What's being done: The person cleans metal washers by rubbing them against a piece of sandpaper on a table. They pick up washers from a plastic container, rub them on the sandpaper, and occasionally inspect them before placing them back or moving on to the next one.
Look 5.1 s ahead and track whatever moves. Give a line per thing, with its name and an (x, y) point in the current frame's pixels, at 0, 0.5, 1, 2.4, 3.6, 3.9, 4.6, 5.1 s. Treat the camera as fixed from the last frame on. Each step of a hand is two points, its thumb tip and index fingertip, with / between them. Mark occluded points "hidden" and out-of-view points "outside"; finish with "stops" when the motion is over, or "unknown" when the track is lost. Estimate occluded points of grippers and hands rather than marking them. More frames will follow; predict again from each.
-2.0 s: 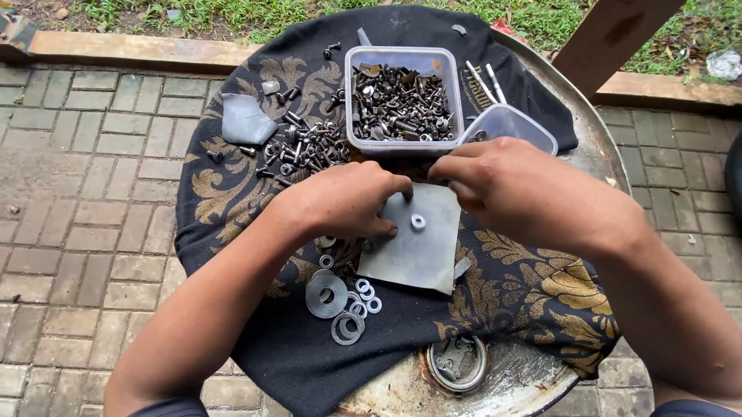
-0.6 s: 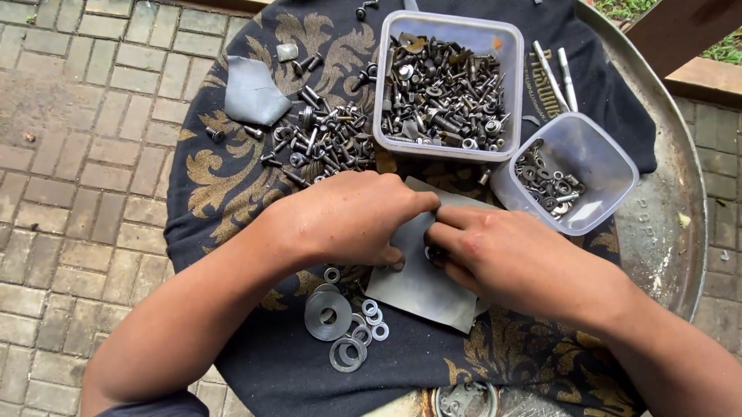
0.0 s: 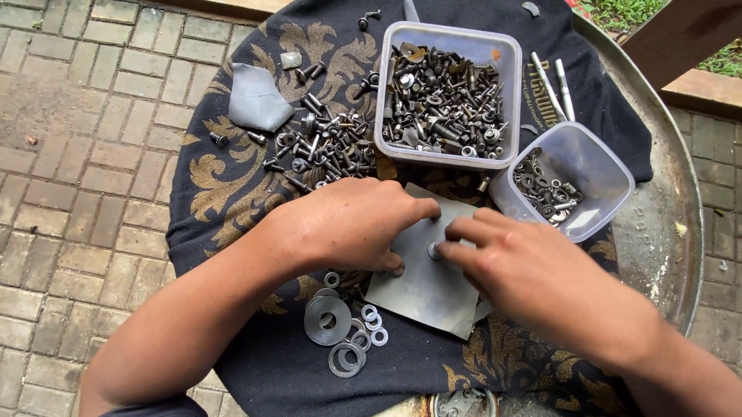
small silver washer: (436, 250) hidden hidden hidden hidden hidden hidden (417, 261)
left hand: (393, 266)/(416, 224) (393, 265)/(421, 217) (393, 263)/(425, 212) (412, 272)/(421, 223) (410, 269)/(419, 225) (409, 270)/(416, 224) (407, 268)/(420, 224) (398, 269)/(425, 215)
right hand: (461, 267)/(436, 248) (451, 304)/(443, 278) (458, 299)/(450, 270) (484, 277)/(484, 269) (487, 263)/(479, 247) (487, 260)/(472, 237) (473, 276)/(455, 243) (436, 322)/(429, 298)

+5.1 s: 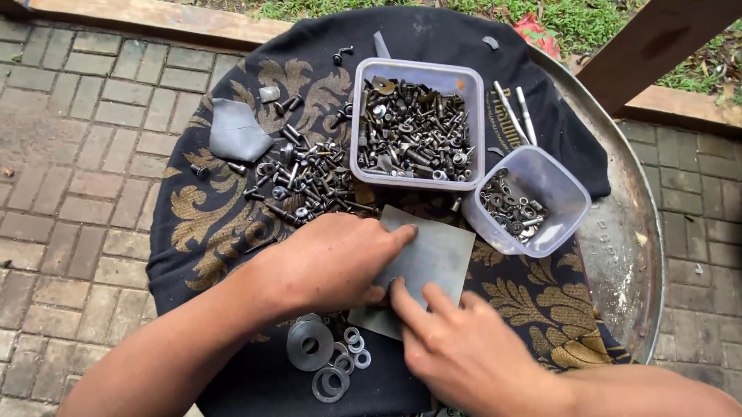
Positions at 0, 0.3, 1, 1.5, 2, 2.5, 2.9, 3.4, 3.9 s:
right hand: (416, 342)/(409, 319) (421, 341)/(416, 310) (420, 326)/(417, 302) (409, 322)/(414, 315) (453, 297)/(439, 258) (421, 343)/(411, 310) (419, 339)/(408, 312) (439, 299)/(424, 272) (446, 299)/(423, 261)

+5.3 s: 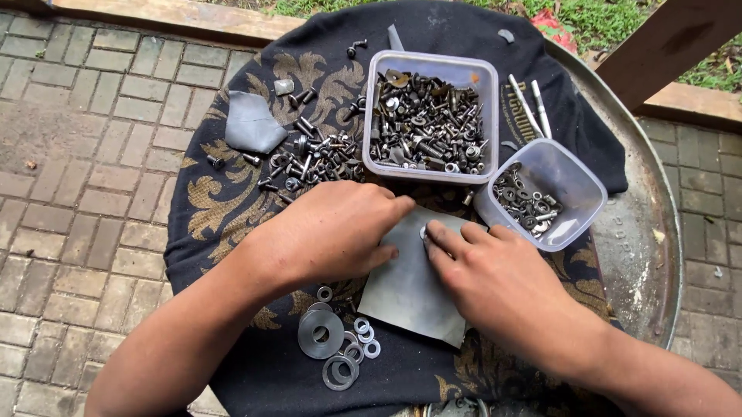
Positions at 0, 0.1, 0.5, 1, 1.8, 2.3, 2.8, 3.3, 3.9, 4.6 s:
small silver washer: (425, 233) (423, 239) (411, 263) hidden hidden hidden (406, 267) (418, 251) (431, 231) (432, 233)
left hand: (387, 249)/(397, 218) (385, 264)/(384, 240) (381, 266)/(387, 238) (374, 282)/(386, 237) (375, 283)/(389, 222) (376, 290)/(392, 215) (374, 289)/(395, 205) (374, 286)/(399, 201) (404, 311)/(380, 289) (397, 304)/(402, 267)
right hand: (459, 275)/(432, 246) (450, 311)/(420, 271) (431, 317)/(418, 283) (435, 282)/(414, 251) (412, 310)/(390, 277) (440, 259)/(407, 216) (434, 320)/(411, 281) (414, 269)/(447, 251) (457, 258)/(452, 254) (455, 261)/(448, 253)

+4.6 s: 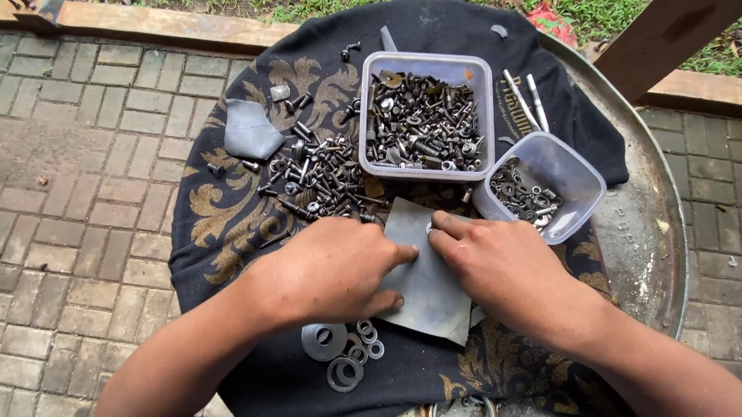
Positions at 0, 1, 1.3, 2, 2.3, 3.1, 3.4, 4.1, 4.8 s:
small silver washer: (431, 229) (437, 225) (445, 225) (469, 235) (467, 232) hidden hidden (417, 225) (428, 217)
left hand: (398, 301)/(402, 264) (387, 294)/(407, 216) stops
right hand: (455, 256)/(448, 249) (461, 272)/(439, 236) (471, 272)/(449, 228) (485, 275)/(471, 237) (489, 272)/(468, 232) (444, 315)/(426, 289) (442, 309)/(424, 283) (448, 267)/(418, 229) (462, 256)/(432, 221)

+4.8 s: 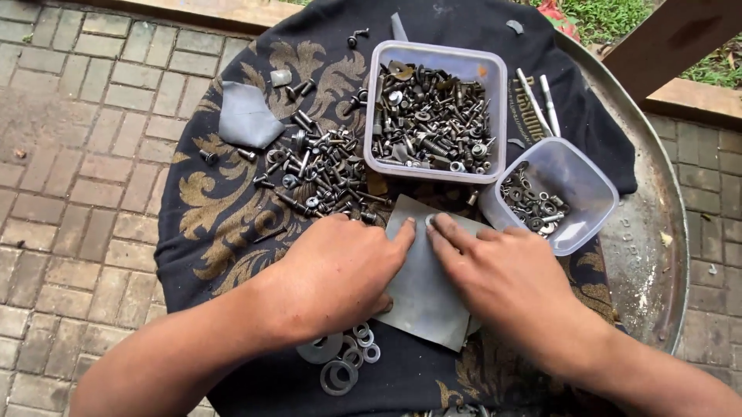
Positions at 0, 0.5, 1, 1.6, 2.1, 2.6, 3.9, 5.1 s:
small silver washer: (431, 220) (408, 276) (405, 279) (410, 264) (411, 264) (411, 298) (366, 369) (369, 365)
left hand: (385, 299)/(410, 219) (380, 294)/(402, 229) (379, 294)/(394, 240) (381, 297)/(393, 242) (381, 297)/(395, 242) (380, 296)/(394, 240) (373, 268)/(392, 248) (384, 296)/(403, 226)
right hand: (465, 263)/(435, 225) (440, 316)/(421, 297) (418, 301)/(426, 291) (444, 289)/(455, 284) (431, 283)/(431, 266) (433, 301)/(448, 294) (415, 391)/(374, 379) (543, 200)/(526, 185)

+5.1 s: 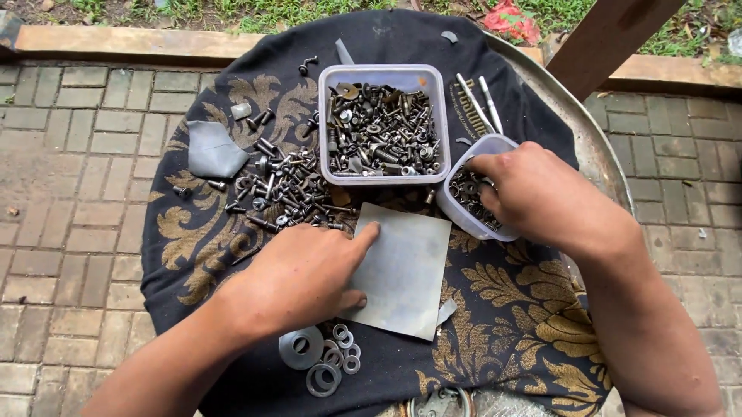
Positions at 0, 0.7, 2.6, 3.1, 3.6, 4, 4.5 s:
small dark metal washer: hidden (471, 170) (398, 263) (390, 262) (384, 269) (378, 276) hidden
right hand: (492, 192)/(477, 180) (485, 183)/(465, 171) (405, 262)/(391, 266) (400, 264)/(384, 267) (397, 286)/(389, 284) (409, 270)/(392, 268) (406, 283)/(405, 274)

